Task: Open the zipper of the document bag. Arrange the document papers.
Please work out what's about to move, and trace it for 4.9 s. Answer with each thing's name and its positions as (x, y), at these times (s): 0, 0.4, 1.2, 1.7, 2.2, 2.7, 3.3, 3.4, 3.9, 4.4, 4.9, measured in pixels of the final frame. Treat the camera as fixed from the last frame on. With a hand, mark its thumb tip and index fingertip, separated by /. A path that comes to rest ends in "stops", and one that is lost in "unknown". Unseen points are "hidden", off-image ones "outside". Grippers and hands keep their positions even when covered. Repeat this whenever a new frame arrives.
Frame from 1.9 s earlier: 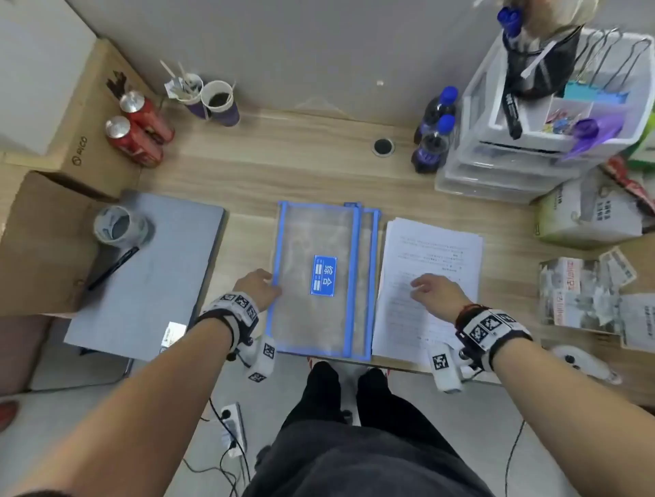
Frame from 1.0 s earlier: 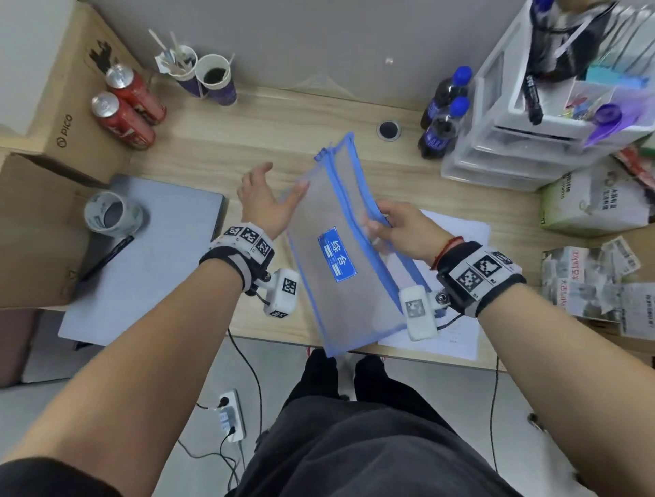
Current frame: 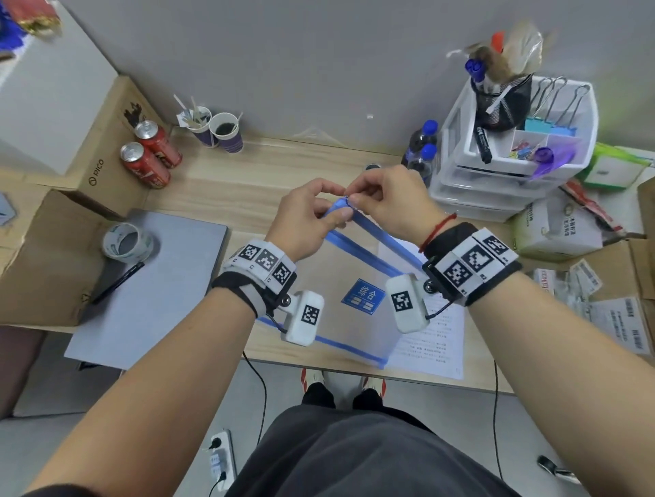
blue-trimmed mesh document bag: (353, 290) (348, 288) (349, 265) (340, 252) (313, 263) (283, 262) stops
stack of printed white papers: (430, 313) (430, 313) (430, 313) (430, 313) (430, 313) (430, 313) (409, 302) (418, 292) (438, 224) (438, 233) (418, 246)
left hand: (350, 211)/(343, 198) (358, 208)/(351, 207) (333, 187)/(330, 183) (329, 239)/(305, 196) (296, 229)/(308, 210) (373, 276)/(361, 258) (387, 296)/(382, 290) (393, 287)/(388, 275) (394, 231)/(389, 213) (398, 184)/(398, 206) (375, 237)/(371, 233)
right hand: (352, 194)/(346, 196) (371, 202)/(364, 203) (415, 259)/(413, 250) (360, 239)/(358, 243) (366, 269)/(366, 256) (447, 295)/(459, 287) (427, 306)/(438, 299) (427, 303)/(440, 295) (455, 241)/(461, 218) (457, 232)/(463, 218) (446, 249)/(447, 239)

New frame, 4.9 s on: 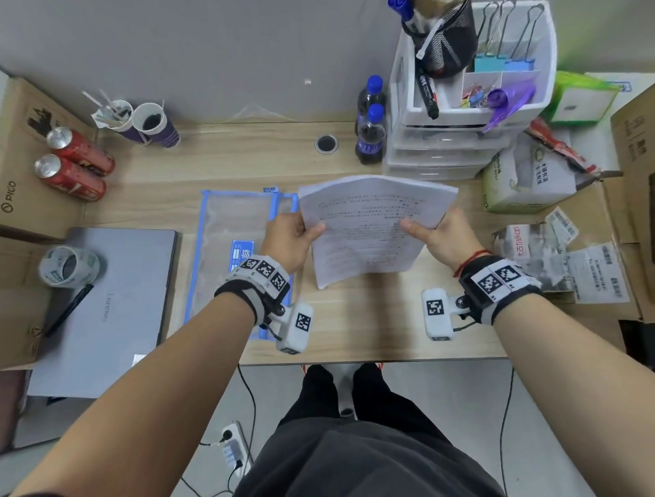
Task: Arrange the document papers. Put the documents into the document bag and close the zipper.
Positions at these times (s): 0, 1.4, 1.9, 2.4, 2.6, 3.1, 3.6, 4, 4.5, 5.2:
blue-trimmed mesh document bag: (241, 260) (241, 260) (237, 255) (260, 259) (262, 256) (295, 257) (287, 261) (290, 259) (290, 259) (293, 231)
stack of printed white papers: (368, 225) (365, 255) (343, 269) (345, 247) (343, 243) (299, 259) (286, 262) (287, 259) (287, 259) (289, 234)
left hand: (321, 223)/(319, 218) (301, 273)/(265, 251) (270, 268)/(272, 245) (290, 284)/(299, 244) (293, 292)/(299, 241) (323, 291)/(322, 237) (342, 293)/(329, 237) (287, 309)/(277, 271) (306, 325)/(276, 271) (311, 257)/(322, 231)
right hand: (401, 223)/(401, 211) (386, 253)/(392, 258) (360, 262)/(370, 263) (360, 239)/(373, 245) (358, 237)/(369, 244) (341, 268)/(333, 271) (348, 270)/(354, 270) (349, 295)/(353, 300) (354, 337)/(354, 335) (340, 234)/(343, 238)

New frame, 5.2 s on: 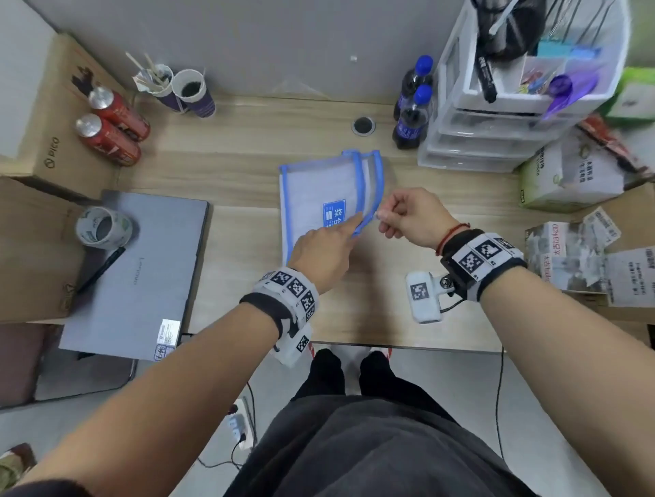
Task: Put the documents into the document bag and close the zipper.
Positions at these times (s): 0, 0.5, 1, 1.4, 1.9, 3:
blue-trimmed mesh document bag: (330, 210) (364, 191) (379, 190) (377, 226) (357, 221) (300, 156)
stack of printed white papers: (325, 212) (349, 206) (373, 199) (365, 212) (356, 228) (299, 160)
left hand: (353, 235)/(364, 211) (310, 223)/(309, 199) (329, 208)/(326, 216) (400, 241)/(389, 245) (309, 207)/(288, 211) (277, 198)/(279, 172)
right hand: (381, 215)/(385, 220) (401, 179)/(406, 184) (459, 160)/(461, 177) (374, 202)/(375, 210) (382, 184)/(397, 191) (334, 190)/(337, 173)

